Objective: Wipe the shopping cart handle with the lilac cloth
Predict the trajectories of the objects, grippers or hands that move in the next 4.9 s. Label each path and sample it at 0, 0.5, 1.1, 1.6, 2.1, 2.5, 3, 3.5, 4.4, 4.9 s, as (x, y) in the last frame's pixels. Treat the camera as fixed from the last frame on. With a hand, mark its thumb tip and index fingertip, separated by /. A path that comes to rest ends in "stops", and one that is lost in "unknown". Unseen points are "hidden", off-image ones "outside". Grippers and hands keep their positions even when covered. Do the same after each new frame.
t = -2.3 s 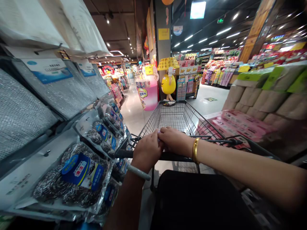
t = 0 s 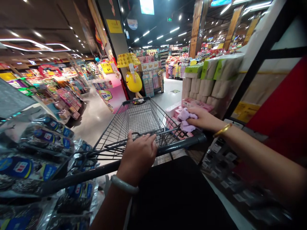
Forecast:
black wire shopping cart: (139, 124) (141, 124) (143, 124) (150, 121) (147, 118) (147, 121) (148, 123) (142, 130) (135, 137) (140, 128)
lilac cloth: (187, 120) (186, 122) (188, 125) (174, 133) (163, 142) (155, 143) (144, 151) (135, 167) (151, 156) (157, 153)
left hand: (155, 142)/(157, 137) (150, 141)/(152, 138) (143, 137)/(146, 137) (170, 140)/(169, 137) (155, 145)/(155, 139) (141, 148)/(145, 143) (126, 159)/(133, 153) (109, 181)/(113, 165) (142, 161)/(143, 152) (149, 155)/(146, 148)
right hand: (186, 120)/(184, 119) (185, 125)/(190, 123) (189, 130)/(195, 130) (176, 136)/(177, 135) (159, 148)/(161, 141) (150, 150)/(153, 144) (140, 158)/(144, 153) (131, 176)/(137, 171) (149, 165)/(149, 163) (155, 158)/(156, 155)

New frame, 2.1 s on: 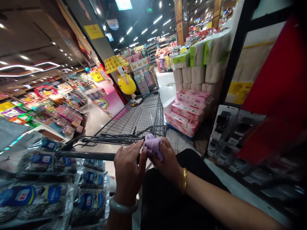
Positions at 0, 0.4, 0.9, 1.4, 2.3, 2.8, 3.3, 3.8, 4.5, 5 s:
black wire shopping cart: (134, 124) (136, 126) (137, 128) (133, 136) (130, 143) (133, 133) (136, 133) stops
lilac cloth: (153, 145) (148, 148) (138, 157) (130, 175) (148, 160) (155, 154) (160, 153) (159, 147) (162, 150) (159, 145)
left hand: (145, 151)/(146, 143) (131, 156)/(137, 149) (117, 171)/(126, 162) (103, 197)/(107, 178) (138, 167)/(140, 157) (146, 159)/(143, 152) (152, 152)/(150, 145) (151, 151)/(147, 145) (152, 151)/(148, 144) (152, 151)/(147, 142)
right hand: (150, 153)/(150, 145) (143, 156)/(145, 149) (135, 165)/(138, 159) (127, 186)/(132, 179) (147, 168)/(147, 166) (154, 160)/(154, 157) (158, 156)/(159, 153) (158, 151)/(158, 148) (160, 150)/(161, 147) (156, 148)/(157, 142)

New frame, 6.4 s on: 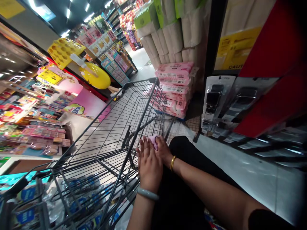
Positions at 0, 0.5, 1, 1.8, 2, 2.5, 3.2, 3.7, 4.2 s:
black wire shopping cart: (118, 141) (118, 141) (122, 133) (116, 132) (117, 135) (114, 137) (112, 127) (117, 122) (118, 122)
lilac cloth: (153, 141) (158, 140) (157, 136) (150, 136) (150, 133) (152, 134) (143, 119) (148, 115) (154, 118)
left hand: (156, 152)/(150, 138) (155, 147)/(153, 135) (155, 139)/(151, 129) (149, 150)/(146, 135) (147, 153)/(145, 136) (146, 152)/(142, 139) (141, 127)/(138, 116) (143, 113)/(140, 118) (143, 120)/(139, 124)
right hand: (151, 147)/(153, 143) (156, 143)/(157, 140) (154, 136)/(155, 136) (149, 138)/(151, 135) (150, 136)/(151, 131) (151, 135)/(154, 128) (142, 124)/(143, 117) (147, 120)/(149, 113) (151, 120)/(154, 115)

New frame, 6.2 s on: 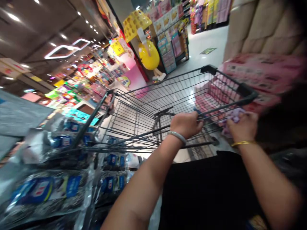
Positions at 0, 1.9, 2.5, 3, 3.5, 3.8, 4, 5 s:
black wire shopping cart: (163, 115) (155, 123) (153, 118) (154, 124) (152, 131) (155, 141) (154, 141) (153, 152)
lilac cloth: (234, 119) (213, 117) (212, 131) (233, 175) (225, 154) (240, 160) (213, 172) (213, 186)
left hand: (203, 121)/(195, 119) (190, 135)/(187, 127) (210, 149)/(211, 134) (200, 166)/(204, 150) (227, 187)/(219, 177) (233, 203)/(215, 183) (223, 201)/(210, 185) (195, 209)/(189, 201)
right hand: (228, 120)/(233, 117) (212, 122)/(211, 119) (220, 141)/(215, 131) (229, 168)/(214, 162) (233, 167)/(216, 157) (235, 167)/(233, 151) (218, 175)/(217, 159) (216, 191)/(217, 182)

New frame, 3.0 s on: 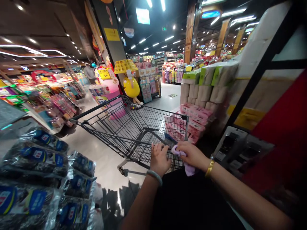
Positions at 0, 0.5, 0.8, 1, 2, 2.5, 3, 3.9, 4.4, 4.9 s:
black wire shopping cart: (141, 133) (143, 136) (142, 145) (140, 145) (139, 155) (137, 154) (140, 149) (140, 142) stops
lilac cloth: (182, 157) (179, 147) (184, 148) (174, 156) (174, 165) (178, 169) (173, 188) (172, 185) (174, 172) (170, 169)
left hand: (168, 158)/(170, 148) (179, 160)/(177, 159) (182, 169)/(175, 164) (179, 170)/(173, 166) (166, 184)/(162, 180) (163, 186)/(161, 179) (161, 185)/(160, 178) (165, 179)/(159, 180) (169, 169)/(164, 171) (162, 169)/(157, 170)
right hand: (181, 154)/(175, 152) (182, 153)/(175, 150) (183, 152)/(182, 144) (176, 157)/(176, 148) (176, 167)/(176, 162) (179, 163)/(181, 158) (170, 184)/(169, 175) (169, 177)/(169, 170) (173, 165)/(174, 160) (170, 161)/(172, 156)

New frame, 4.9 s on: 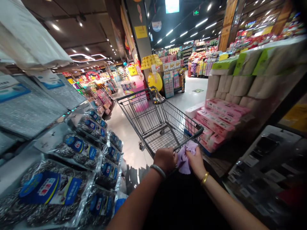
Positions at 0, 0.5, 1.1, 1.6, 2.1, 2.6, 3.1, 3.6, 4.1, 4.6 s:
black wire shopping cart: (159, 127) (159, 124) (158, 123) (156, 122) (156, 122) (156, 122) (156, 121) (154, 122) (152, 123) (150, 129)
lilac cloth: (185, 157) (180, 157) (179, 153) (175, 150) (177, 140) (171, 143) (177, 138) (172, 139) (171, 139) (176, 142)
left hand: (176, 153)/(172, 154) (165, 150)/(163, 151) (170, 150)/(167, 146) (171, 142)/(172, 139) (180, 146)/(180, 146) (165, 139)/(167, 138) (167, 143)/(166, 147) (167, 146)/(166, 146) (156, 143)/(155, 150) (159, 145)/(158, 149)
right hand: (186, 149)/(188, 145) (181, 148)/(182, 144) (179, 146)/(180, 141) (176, 142)/(176, 134) unknown

